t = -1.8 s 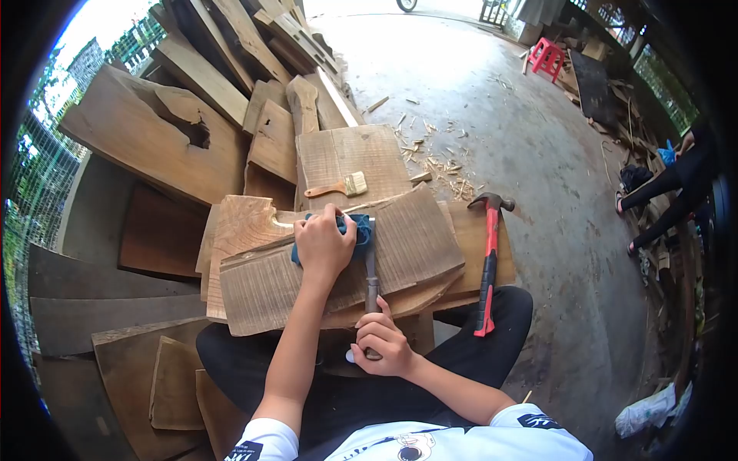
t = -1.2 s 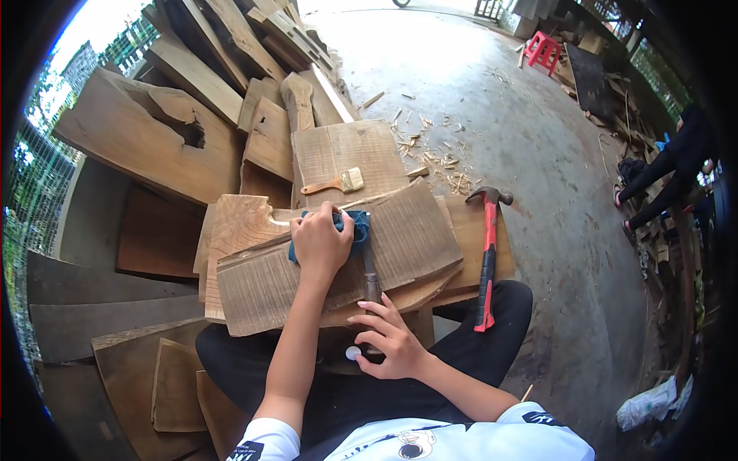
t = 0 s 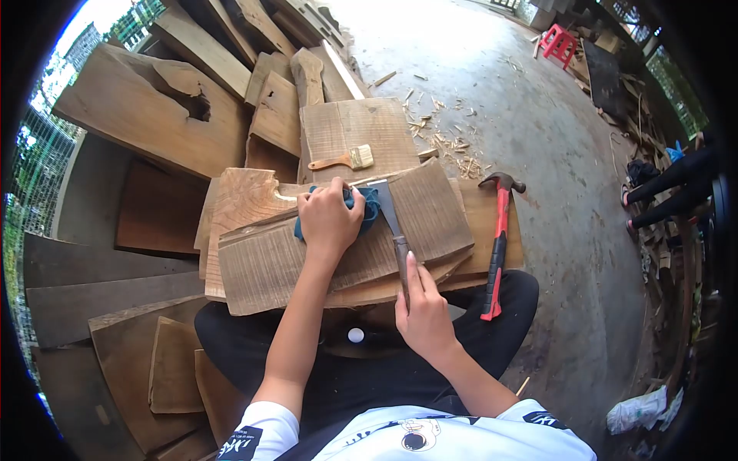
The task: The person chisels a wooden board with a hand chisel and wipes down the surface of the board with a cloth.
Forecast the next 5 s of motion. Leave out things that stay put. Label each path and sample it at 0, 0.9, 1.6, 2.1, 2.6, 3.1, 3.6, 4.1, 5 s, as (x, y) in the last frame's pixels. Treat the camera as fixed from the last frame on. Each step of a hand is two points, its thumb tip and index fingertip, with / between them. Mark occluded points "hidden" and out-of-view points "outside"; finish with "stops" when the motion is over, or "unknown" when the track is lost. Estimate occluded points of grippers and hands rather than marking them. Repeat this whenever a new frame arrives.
wood-handled steel chisel: (400, 243) (404, 245) (400, 246) (398, 250) (397, 243) (396, 246) (406, 243) (400, 241) (410, 229)
left hand: (356, 190)/(344, 194) (356, 194)/(344, 197) (359, 195)/(343, 194) (360, 199)/(345, 184) (360, 201)/(348, 199) (359, 200)/(348, 196) (361, 203)/(351, 201) (363, 204)/(355, 201) (366, 209)/(360, 203)
right hand: (401, 297)/(412, 253) (408, 291)/(418, 251) (398, 284)/(411, 246) (396, 291)/(410, 254) (397, 287)/(408, 249) (392, 289)/(403, 251) (413, 281)/(418, 247) (409, 284)/(415, 249) (416, 265)/(423, 231)

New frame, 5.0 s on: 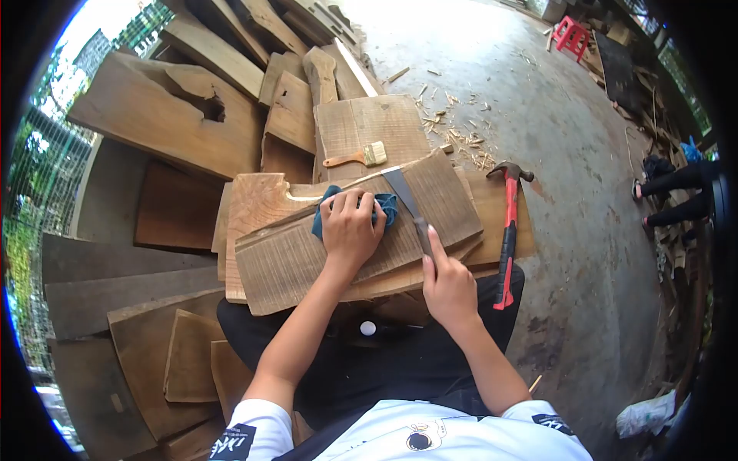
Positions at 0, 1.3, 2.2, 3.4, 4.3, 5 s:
wood-handled steel chisel: (420, 224) (420, 224) (444, 189) (377, 152) stops
blue cloth: (355, 213) (355, 212) (331, 265) stops
left hand: (377, 205)/(371, 199) (377, 205)/(371, 203) (356, 253)/(346, 232) (352, 253)/(347, 244) stops
right hand: (426, 260)/(433, 226) (432, 262)/(436, 226) (498, 189)/(499, 187) (413, 103)/(410, 110) (411, 104)/(409, 111) (413, 110)/(412, 117)

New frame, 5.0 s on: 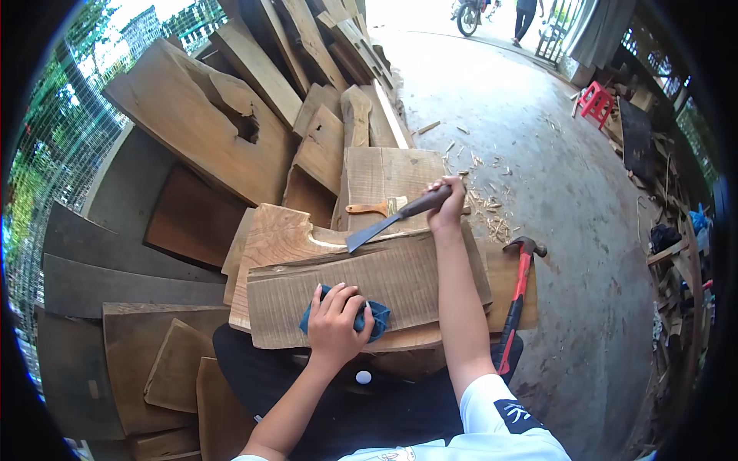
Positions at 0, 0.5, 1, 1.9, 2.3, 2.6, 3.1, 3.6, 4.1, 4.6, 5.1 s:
wood-handled steel chisel: (401, 214) (403, 219) (405, 218) (407, 219) (411, 219) (404, 222) (400, 222) (362, 230) (352, 234) (368, 228) (357, 233)
blue cloth: (345, 316) (345, 315) (346, 315) (345, 315) (345, 315) (346, 315) (346, 315) (351, 313) (381, 301) stops
left hand: (366, 309)/(361, 302) (367, 309)/(360, 301) (365, 308)/(361, 302) (366, 309)/(361, 302) (364, 308)/(359, 301) (366, 310)/(361, 303) (365, 308)/(360, 304) (373, 306)/(368, 299) (410, 300)/(402, 280) (418, 225)/(402, 175) (410, 223)/(401, 182)
right hand: (445, 176)/(443, 182) (449, 174)/(445, 184) (450, 174)/(448, 185) (450, 173)/(448, 182) (454, 174)/(450, 183) (448, 177)/(445, 186) (445, 176)/(441, 187) (410, 181)/(401, 190) (390, 190)/(386, 201) (433, 174)/(399, 180) (447, 177)/(403, 183)

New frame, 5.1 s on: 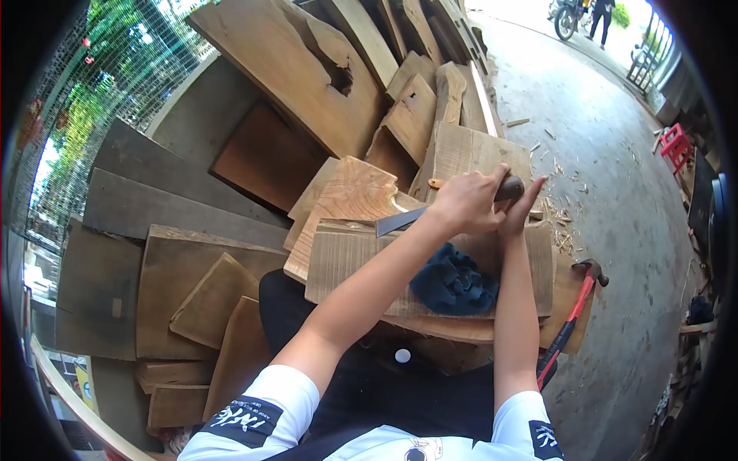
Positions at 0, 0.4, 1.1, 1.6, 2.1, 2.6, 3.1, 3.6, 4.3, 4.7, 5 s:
wood-handled steel chisel: (445, 209) (422, 227) (422, 233) (428, 234) (417, 243) (425, 249) (421, 253) (406, 240) (391, 232) (398, 233) (412, 264)
left hand: (500, 213)/(500, 169) (483, 238)/(463, 221) (494, 262)/(463, 244) (496, 262)/(467, 243) (479, 278)/(448, 253) (483, 287)/(459, 258) (476, 292)/(449, 262) (462, 271)/(436, 243) (447, 256)/(422, 229) (456, 257)/(428, 233) (459, 302)/(441, 267)
right hand: (543, 176)/(499, 171) (552, 175)/(514, 178) (543, 169)/(509, 177) (538, 166)/(504, 176) (531, 163)/(500, 174) (529, 164)/(499, 175) (517, 162)/(492, 175) (519, 164)/(493, 176) (520, 163)/(494, 175) (515, 160)/(490, 174) (514, 160)/(489, 174)

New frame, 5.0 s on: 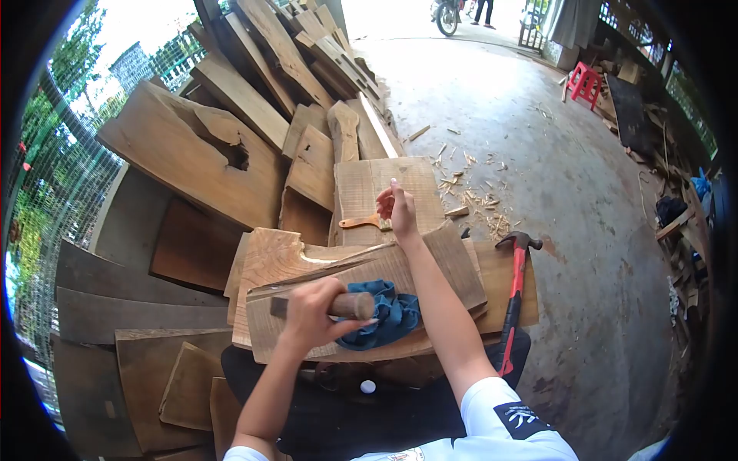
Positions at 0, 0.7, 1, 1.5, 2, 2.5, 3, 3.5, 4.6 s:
wood-handled steel chisel: (317, 307) (321, 314) (320, 308) (342, 324) (342, 322) (342, 325) (296, 327) (287, 313) (288, 313)
blue cloth: (378, 315) (378, 315) (378, 315) (378, 315) (378, 315) (378, 315) (376, 315) (432, 281) (380, 296)
left hand: (373, 325)/(345, 300) (379, 332)/(351, 314) (376, 321)/(350, 304) (398, 344)/(374, 325) (401, 344)/(376, 323) (400, 347)/(373, 329) (326, 355)/(324, 343) (314, 350)/(311, 330) (316, 348)/(311, 328)
right hand: (396, 177)/(378, 200) (395, 177)/(378, 198) (395, 179)/(378, 199) (368, 190)/(370, 202) (456, 22)/(543, 9) (429, 202)/(418, 220) (346, 356)/(353, 324) (400, 284)/(414, 264) (354, 315)/(366, 284)

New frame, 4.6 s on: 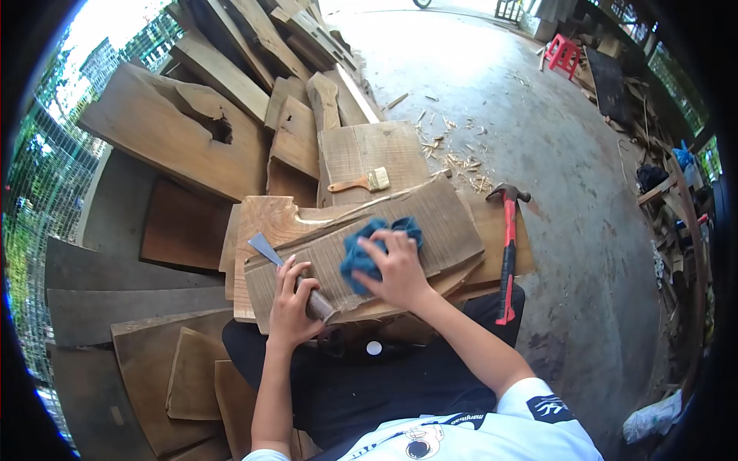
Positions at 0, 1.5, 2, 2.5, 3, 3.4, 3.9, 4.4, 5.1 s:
wood-handled steel chisel: (291, 277) (249, 293) (259, 288) (238, 288) (231, 272) (238, 275) (238, 267) stops
blue cloth: (381, 251) (377, 269) (348, 275) (380, 233) (381, 234) (380, 234) (380, 235) (371, 237) (276, 264)
left hand: (321, 311)/(316, 289) (256, 327)/(242, 310) (274, 321)/(256, 307) (238, 316)/(222, 308) (233, 298)/(215, 292) (239, 305)/(229, 300) (235, 297)/(223, 290) (402, 262)/(399, 225) (284, 268)/(277, 252)
right hand: (358, 270)/(367, 239) (357, 299)/(358, 263) (330, 304)/(329, 270) (356, 251)/(367, 220) (356, 253)/(367, 221) unknown

